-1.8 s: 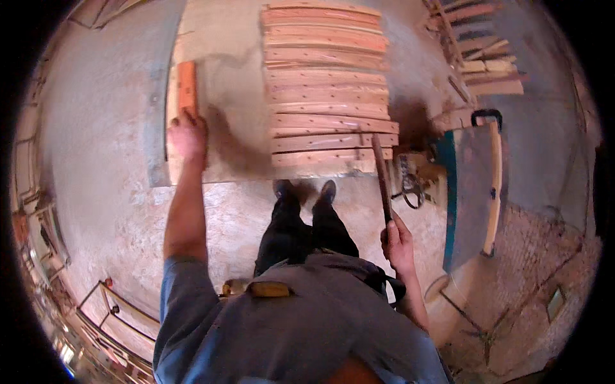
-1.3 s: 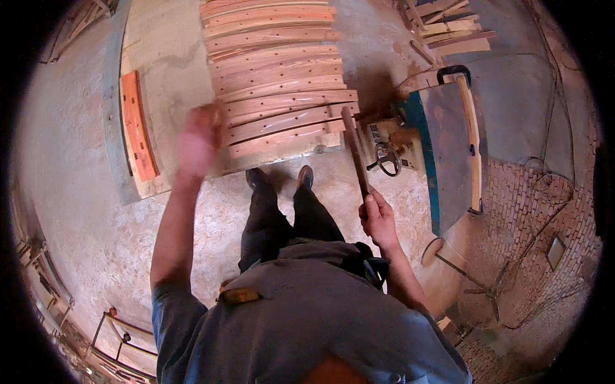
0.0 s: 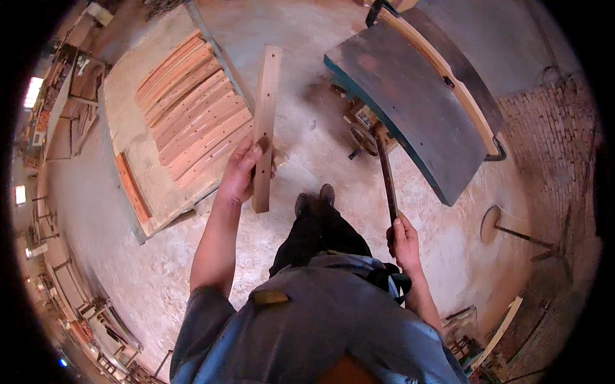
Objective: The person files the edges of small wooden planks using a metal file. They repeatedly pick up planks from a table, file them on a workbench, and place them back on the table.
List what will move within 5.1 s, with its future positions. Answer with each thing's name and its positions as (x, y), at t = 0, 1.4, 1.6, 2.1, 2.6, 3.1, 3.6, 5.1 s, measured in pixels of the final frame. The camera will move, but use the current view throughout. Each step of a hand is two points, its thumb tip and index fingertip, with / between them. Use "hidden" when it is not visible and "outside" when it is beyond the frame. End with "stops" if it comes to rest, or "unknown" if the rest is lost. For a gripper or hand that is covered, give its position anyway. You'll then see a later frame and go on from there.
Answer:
long dark metal file: (388, 184) (519, 194) (521, 177) (503, 176) (495, 170) (496, 189) (491, 190) (484, 166)
brownish wooden plank with holes: (265, 130) (475, 152) (475, 161) (481, 163) (476, 151) (464, 136) (464, 135) (445, 107)
left hand: (259, 145)/(267, 134) (449, 153)/(462, 137) (455, 159)/(467, 146) (467, 159)/(474, 153) (467, 149)/(457, 143) (460, 133)/(451, 130) (460, 132)/(450, 126) (441, 103)/(433, 102)
right hand: (396, 220)/(391, 210) (500, 209)/(497, 201) (503, 195)/(504, 183) (491, 196)/(490, 189) (487, 182)/(485, 181) (506, 213)/(501, 204) (503, 212)/(498, 205) (497, 188)/(492, 180)

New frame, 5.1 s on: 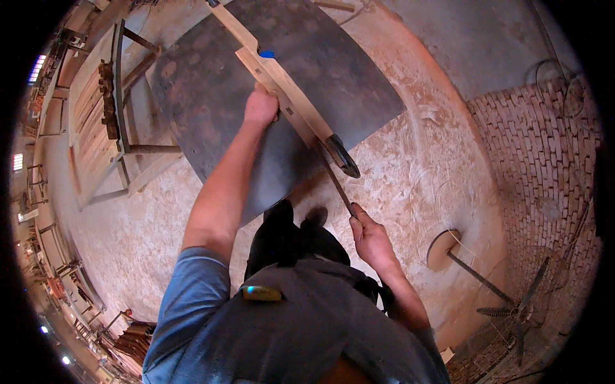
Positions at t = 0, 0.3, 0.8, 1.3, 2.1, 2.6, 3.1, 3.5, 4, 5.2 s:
long dark metal file: (335, 181) (327, 169) (308, 144) (295, 127) (264, 85) (263, 130) (292, 151) (280, 146) (158, 165) (107, 147)
brownish wooden plank with holes: (277, 96) (270, 88) (259, 71) (250, 59) (238, 39) (218, 36) (142, 137) (110, 191) (100, 212) (96, 172)
left hand: (272, 91)/(268, 92) (265, 83)/(263, 84) (253, 69)/(254, 68) (242, 57)/(243, 53) (229, 33)/(232, 30) (214, 39)/(221, 39) (144, 172)/(145, 148) (117, 222)/(111, 201) (96, 224)/(99, 219) (94, 185)/(91, 183)
right hand: (352, 220)/(354, 206) (345, 210)/(347, 194) (328, 187)/(330, 175) (310, 164)/(316, 155) (277, 110)/(283, 104) (283, 167)/(286, 154) (314, 185)/(316, 175) (297, 178)/(299, 181) (171, 190)/(178, 199) (109, 170)/(111, 172)

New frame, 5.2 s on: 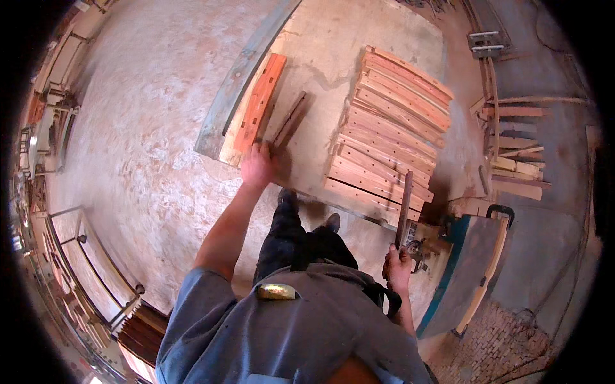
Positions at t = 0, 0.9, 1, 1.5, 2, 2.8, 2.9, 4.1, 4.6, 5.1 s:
long dark metal file: (403, 216) (401, 244) (402, 247) (399, 225) (402, 226) (401, 239) (400, 240) (428, 288) (409, 322) (409, 357)
orange wooden plank: (259, 101) (282, 50) (284, 46) (288, 42) stops
brownish wooden plank with holes: (279, 136) (275, 148) (275, 148) (279, 140) (263, 102) (274, 87) (275, 88) (281, 99) stops
pale pinkish wooden plank with holes: (372, 200) (372, 200) (372, 200) (372, 200) (372, 200) (372, 200) (372, 200) (416, 194) (451, 251) (466, 314)
left hand: (273, 158)/(266, 146) (276, 57)/(268, 52) (280, 52)/(272, 45) (277, 158)/(268, 137) (249, 110)/(254, 100) (255, 96)/(262, 85) (258, 95)/(265, 83) (412, 210)/(408, 204) (446, 258)/(447, 258) (463, 318)/(463, 316)
right hand: (392, 247)/(392, 253) (382, 268)/(379, 275) (382, 270)/(378, 278) (382, 250)/(380, 259) (385, 252)/(382, 260) (380, 264)/(375, 267) (380, 264)/(375, 267) (408, 306)/(403, 306) (389, 335)/(383, 337) (393, 363)/(387, 365)

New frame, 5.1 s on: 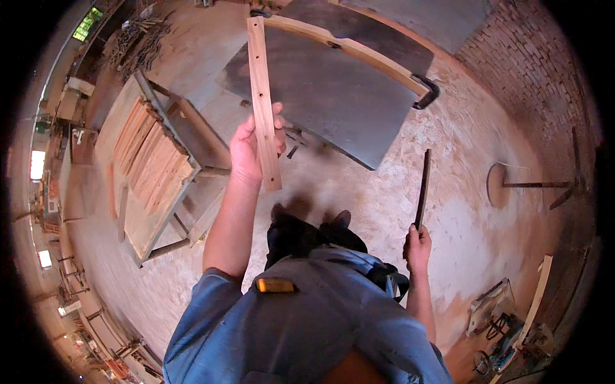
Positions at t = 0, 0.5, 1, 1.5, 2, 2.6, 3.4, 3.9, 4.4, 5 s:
long dark metal file: (422, 194) (445, 180) (448, 139) (480, 111) (469, 75) (458, 114) (450, 139) (449, 134) (444, 127) (431, 118)
pale pinkish wooden plank with holes: (262, 104) (330, 72) (336, 57) (385, 78) (425, 109) (411, 108) (383, 89) (384, 87) (374, 83) (363, 75)
left hand: (250, 115)/(278, 105) (317, 82)/(341, 81) (325, 71)/(344, 70) (370, 110)/(363, 91) (405, 120)/(409, 101) (401, 113)/(394, 102) (380, 87)/(369, 89) (382, 87)/(372, 88) (371, 84)/(362, 85) (360, 74)/(354, 79)
right hand: (412, 225)/(411, 234) (437, 209)/(434, 216) (448, 168)/(447, 175) (472, 138)/(475, 145) (465, 108)/(457, 95) (449, 137)/(448, 134) (475, 161)/(468, 153) (472, 153)/(465, 148) (468, 146)/(461, 141) (457, 136)/(449, 130)

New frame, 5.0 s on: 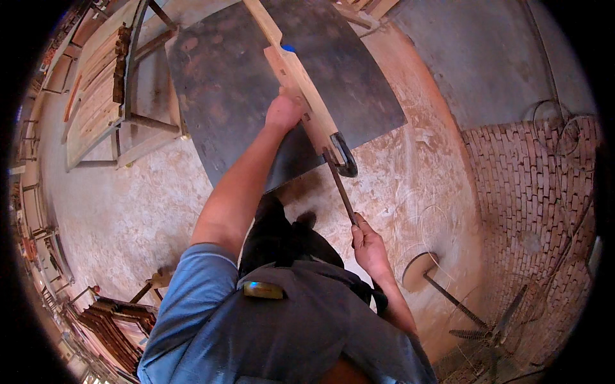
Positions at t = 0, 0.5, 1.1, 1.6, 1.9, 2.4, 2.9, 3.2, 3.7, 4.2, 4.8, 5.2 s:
long dark metal file: (341, 190) (333, 174) (317, 142) (304, 117) (295, 100) (278, 65) (282, 143) (287, 149) (236, 195) (165, 160) (128, 137) (135, 137)
pale pinkish wooden plank with holes: (300, 101) (291, 86) (277, 67) (267, 50) (260, 41) (253, 22) (234, 24) (181, 46) (96, 129) (67, 147) (53, 133) (48, 141)
left hand: (297, 98)/(291, 100) (293, 86)/(287, 91) (274, 66)/(269, 68) (265, 51)/(264, 57) (260, 42)/(260, 52) (255, 23)/(254, 28) (233, 32)/(240, 29) (181, 72)/(191, 52) (104, 159)/(105, 133) (73, 166)/(73, 147) (57, 149)/(57, 134) (52, 156)/(52, 139)
right hand: (355, 227)/(356, 214) (346, 212)/(347, 202) (331, 180)/(333, 170) (316, 152)/(321, 144) (307, 135)/(312, 129) (287, 93)/(292, 87) (291, 180)/(296, 171) (293, 188)/(297, 178) (241, 231)/(247, 218) (168, 189)/(175, 183) (128, 159)/(135, 155) (138, 157)/(145, 152)

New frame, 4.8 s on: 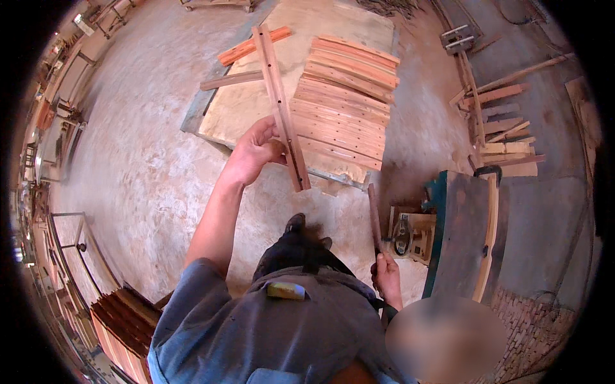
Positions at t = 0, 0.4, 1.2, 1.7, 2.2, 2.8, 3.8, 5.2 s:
long dark metal file: (376, 224) (380, 228) (383, 237) (379, 231) (359, 209) (345, 179) (340, 174) (343, 185)
pale pinkish wooden plank with holes: (281, 108) (282, 121) (299, 149) (296, 130) (265, 93) (256, 77) (261, 65) (249, 88)
left hand: (280, 147)/(288, 119) (285, 166)/(290, 128) (302, 194)/(304, 157) (293, 176)/(299, 141) (263, 131)/(271, 104) (252, 107)/(261, 85) (257, 91)/(267, 75) (240, 103)/(241, 94)
right hand: (378, 255)/(375, 248) (385, 258)/(381, 250) (389, 266)/(385, 257) (383, 263)/(379, 254) (364, 240)/(361, 234) (352, 210)/(348, 214) (345, 205)/(341, 209) (344, 214)/(341, 217)

